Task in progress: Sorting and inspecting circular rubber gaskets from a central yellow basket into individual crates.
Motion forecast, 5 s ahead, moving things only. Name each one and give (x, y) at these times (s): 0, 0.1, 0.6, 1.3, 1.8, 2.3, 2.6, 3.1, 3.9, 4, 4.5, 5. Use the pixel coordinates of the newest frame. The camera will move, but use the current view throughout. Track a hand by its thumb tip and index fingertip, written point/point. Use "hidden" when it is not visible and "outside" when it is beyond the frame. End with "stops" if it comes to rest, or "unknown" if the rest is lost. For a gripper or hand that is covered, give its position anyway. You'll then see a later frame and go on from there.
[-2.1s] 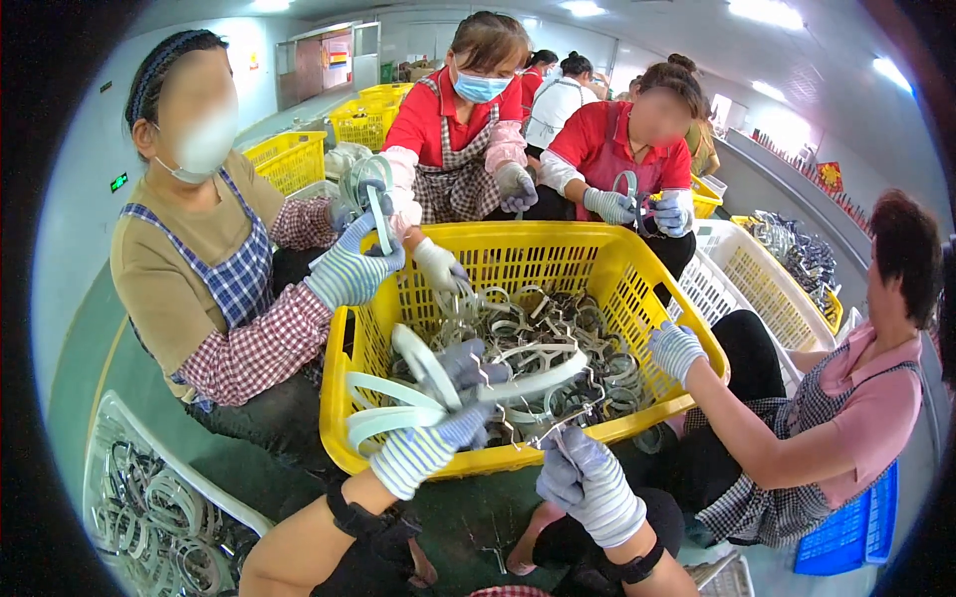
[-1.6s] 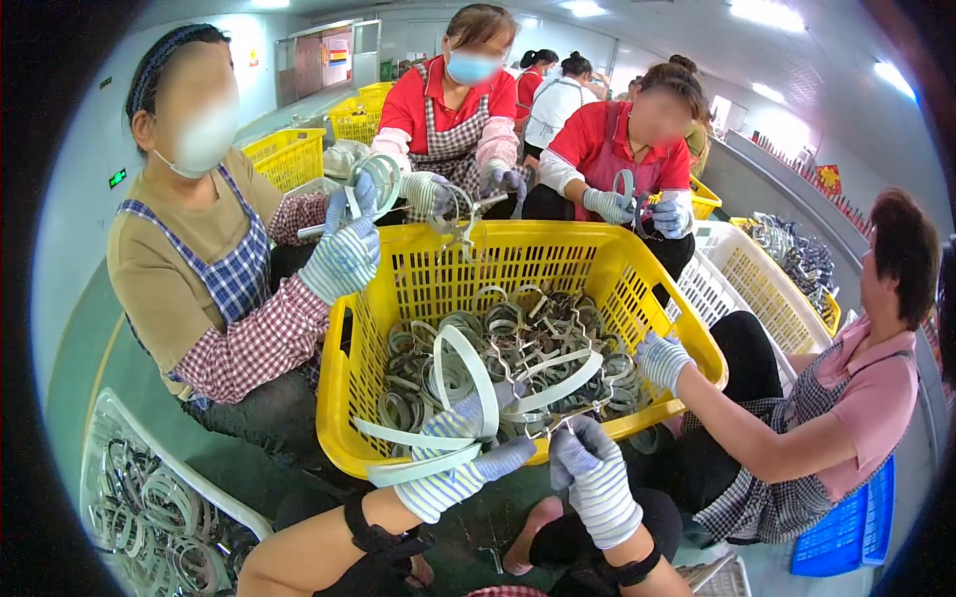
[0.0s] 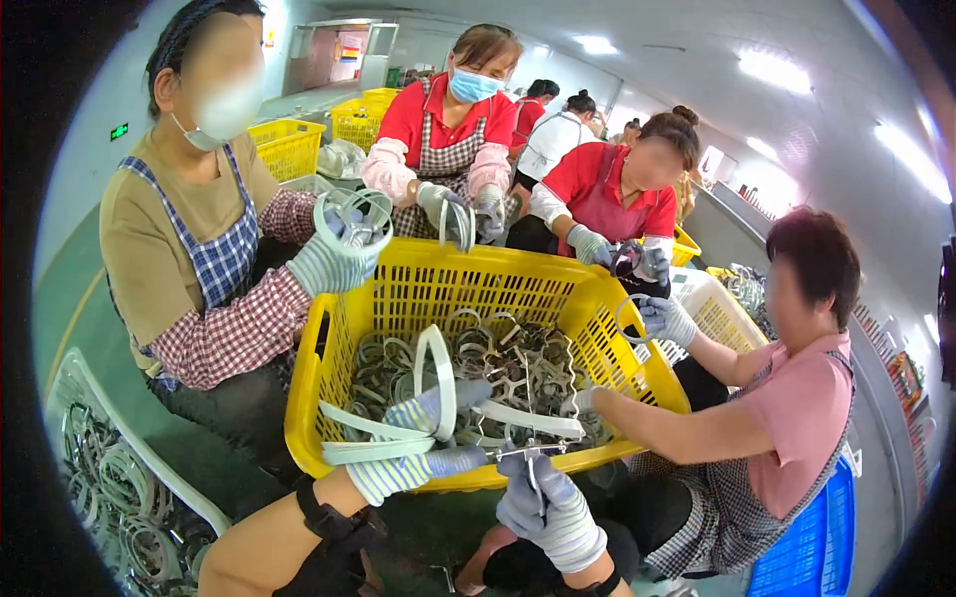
three-pronged metal wire rack: (526, 418) (521, 417) (524, 413) (602, 443) (558, 455) (492, 455) (507, 440) (513, 442) (529, 425) (511, 433) (518, 427) (595, 468)
pale gasket ring: (530, 421) (526, 420) (528, 430) (595, 447) (559, 462) (507, 462) (540, 449) (545, 450) (541, 448) (524, 457) (521, 447) (579, 482)
pale gasket ring: (435, 381) (435, 383) (429, 379) (515, 438) (456, 382) (451, 403) (481, 399) (485, 398) (518, 394) (495, 402) (510, 413) (607, 453)
bunch of pale gasket rings: (373, 436) (374, 442) (371, 447) (376, 456) (344, 397) (332, 392) (337, 409) (343, 411) (345, 422) (345, 430) (353, 462) (420, 476)
left hand: (483, 463)/(477, 390) (485, 469)/(483, 398) (482, 456)/(472, 431) (486, 460)/(500, 438) (426, 385)/(427, 397) (416, 390)/(430, 387) (445, 434)/(460, 409) (446, 446)/(457, 402) (437, 413)/(447, 377) (440, 414)/(447, 377) (458, 447)/(455, 394) (474, 551)/(483, 552)
right hand: (553, 459)/(508, 473) (552, 459)/(507, 472) (546, 456)/(507, 469) (560, 453)/(559, 442) (543, 473)/(541, 456) (516, 488)/(518, 462) (535, 477)/(538, 455) (543, 475)/(547, 451) (555, 465)/(537, 481) (542, 470)/(524, 492) (539, 464)/(513, 478) (516, 493)/(498, 495)

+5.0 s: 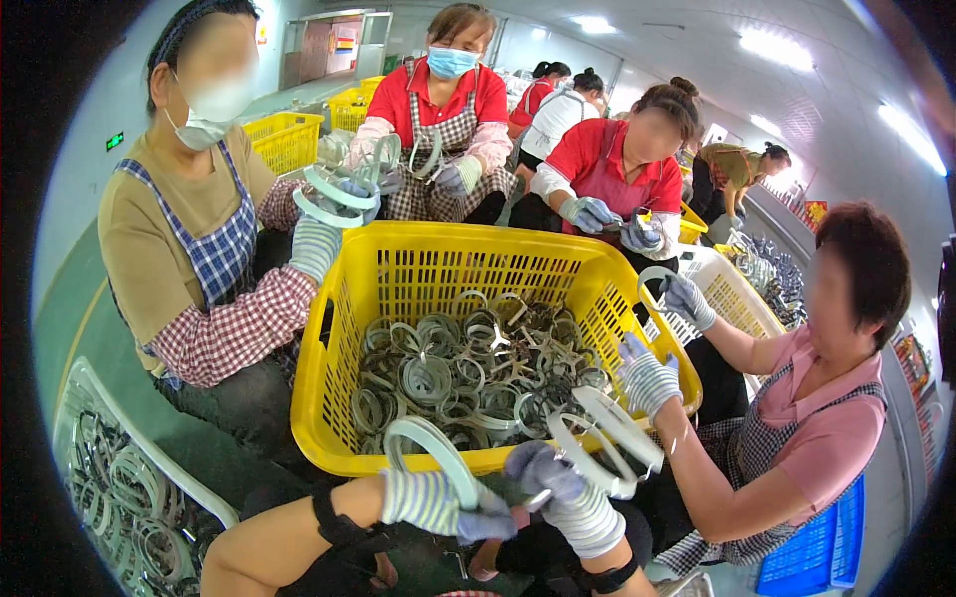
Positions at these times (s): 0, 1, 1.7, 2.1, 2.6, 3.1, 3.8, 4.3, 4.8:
three-pronged metal wire rack: (605, 440) (633, 411) (506, 415) (509, 415) (524, 408) (521, 407) (528, 399) (565, 396) hidden
pale gasket ring: (590, 455) (631, 419) (530, 431) (533, 430) (547, 422) (541, 422) (539, 422) (555, 413) hidden
pale gasket ring: (617, 425) (652, 400) (499, 410) (502, 409) (518, 401) (513, 399) (523, 391) (583, 377) hidden
pale gasket ring: hidden (548, 420) (484, 370) (481, 376) (495, 373) (499, 370) (514, 365) (598, 348) hidden
bunch of pale gasket rings: (430, 457) (406, 445) (352, 391) (351, 416) (369, 428) (368, 431) (378, 421) (420, 491) hidden
left hand: (487, 530)/(496, 532) (507, 445)/(516, 423) (453, 377)/(466, 371) (464, 413)/(468, 383) (480, 416)/(483, 368) (474, 414)/(483, 374) (473, 402)/(468, 345) (472, 484)/(473, 457) unknown
right hand: (528, 469)/(509, 472) (595, 417)/(581, 408) (531, 454)/(532, 427) (537, 450)/(535, 426) (545, 443)/(544, 422) (539, 443)/(538, 426) (567, 430)/(530, 464) (549, 438)/(502, 413) (542, 440)/(514, 427)

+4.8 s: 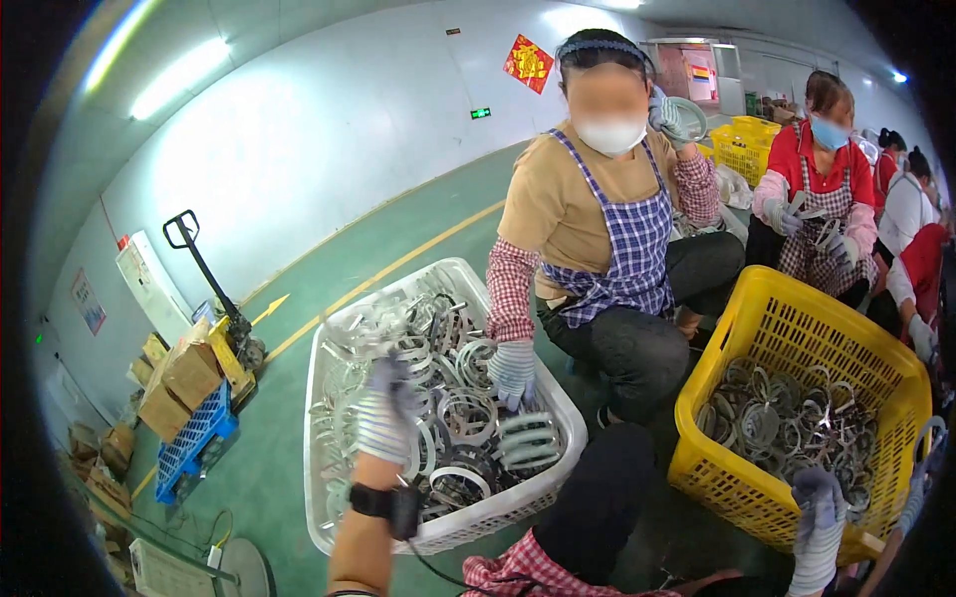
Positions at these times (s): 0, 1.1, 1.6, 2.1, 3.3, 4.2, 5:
bunch of pale gasket rings: (358, 418) hidden hidden (794, 377) (768, 430) (772, 420) hidden
right hand: (829, 488)/(816, 474) (812, 473)/(794, 465) (812, 465)/(805, 453) (832, 491)/(815, 475) (887, 511)/(883, 489) (893, 508)/(882, 486) (876, 469)/(871, 453)

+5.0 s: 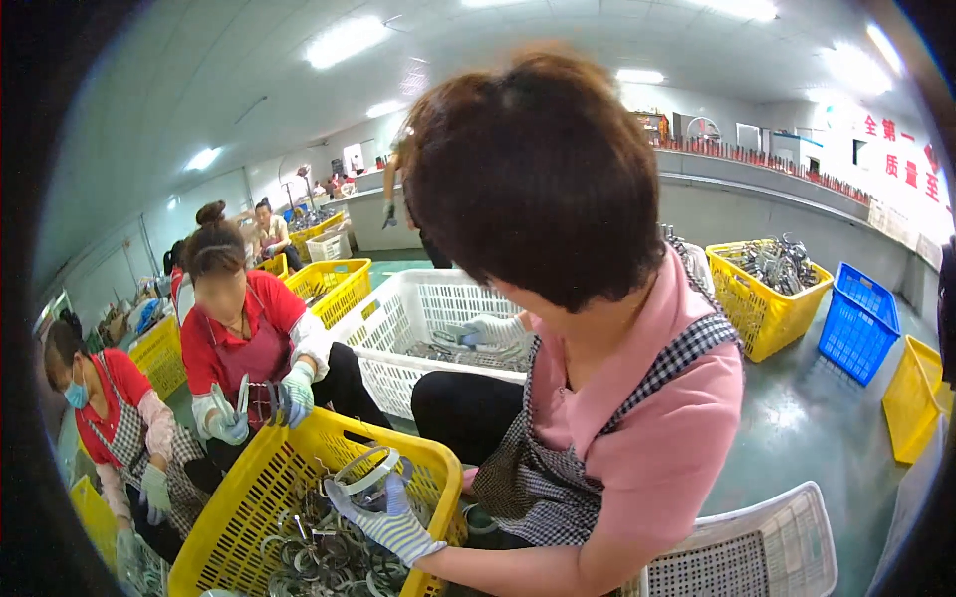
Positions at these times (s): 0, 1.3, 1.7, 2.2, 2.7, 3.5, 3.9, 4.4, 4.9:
left hand: (267, 571)/(275, 586) outside outside outside outside outside outside outside outside

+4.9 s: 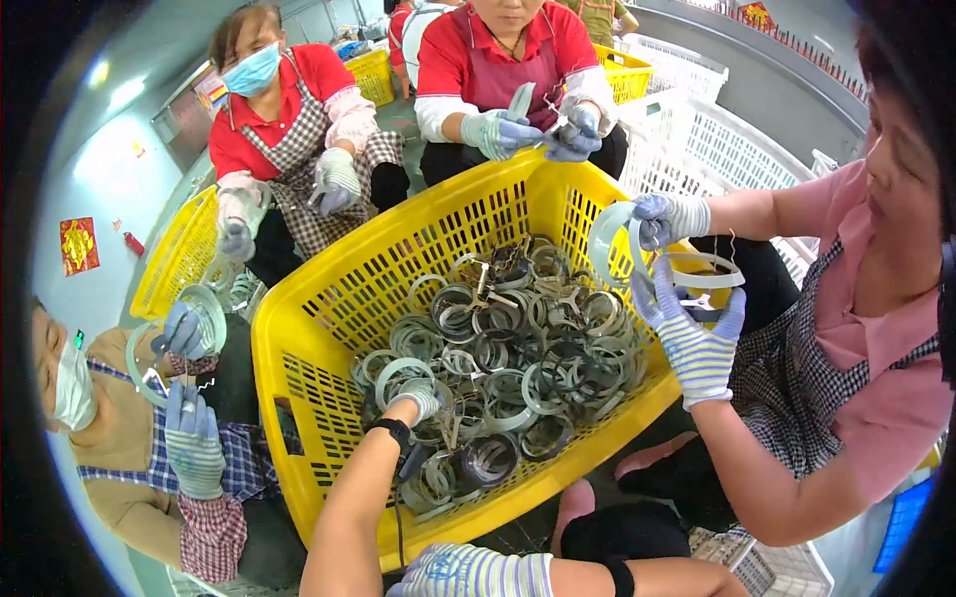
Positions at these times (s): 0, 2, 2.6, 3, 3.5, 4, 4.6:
bunch of pale gasket rings: (405, 385) (371, 471) (314, 507) (296, 482) (278, 491) (327, 514) (362, 539)
three-pronged metal wire rack: hidden (527, 442) (557, 423) (528, 414) (448, 456) (482, 397) (442, 414)
pale gasket ring: hidden (398, 457) (437, 441) (382, 411) (374, 434) (435, 391) (432, 396)
left hand: (443, 401)/(431, 393) (457, 501)/(472, 498) (374, 458)/(372, 428) (368, 460)/(373, 451) (347, 474)/(359, 454) (413, 499)/(391, 441) (444, 490)/(391, 426)
right hand: (635, 429)/(565, 426) (469, 467)/(458, 462) (517, 415)/(506, 417) (495, 444)/(493, 428) (493, 461)/(480, 433) (511, 432)/(504, 399) (464, 457)/(473, 472)

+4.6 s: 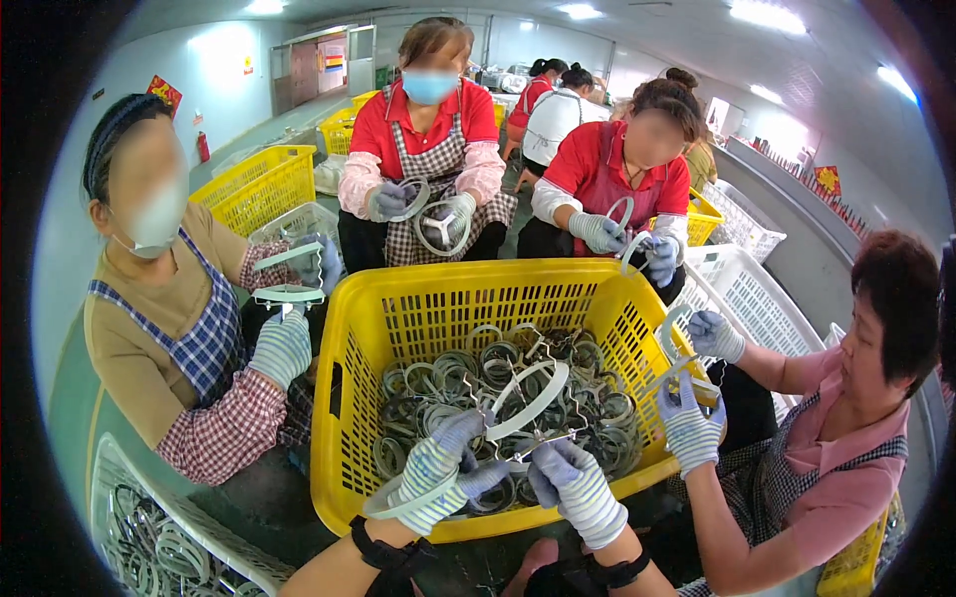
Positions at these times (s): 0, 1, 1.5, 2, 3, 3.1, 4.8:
bunch of pale gasket rings: (409, 496) (405, 484) (400, 489) (386, 479) (391, 479) (392, 479) (439, 418)
three-pronged metal wire rack: (530, 415) (527, 417) (522, 406) (508, 409) (517, 405) (520, 406) (576, 438)
pale gasket ring: (529, 400) (522, 414) (531, 416) (508, 429) (519, 423) (522, 422) (588, 430)
left hand: (503, 474)/(485, 412) (500, 477)/(478, 400) (491, 464)/(473, 413) (477, 453)/(469, 414) (482, 452)/(473, 419) (482, 450)/(474, 420) (482, 462)/(484, 437)
right hand: (536, 449)/(533, 465) (544, 454)/(528, 469) (531, 451)/(520, 453) (542, 453)/(501, 481) (538, 451)/(507, 467) (536, 452)/(508, 466) (588, 432)/(537, 413)

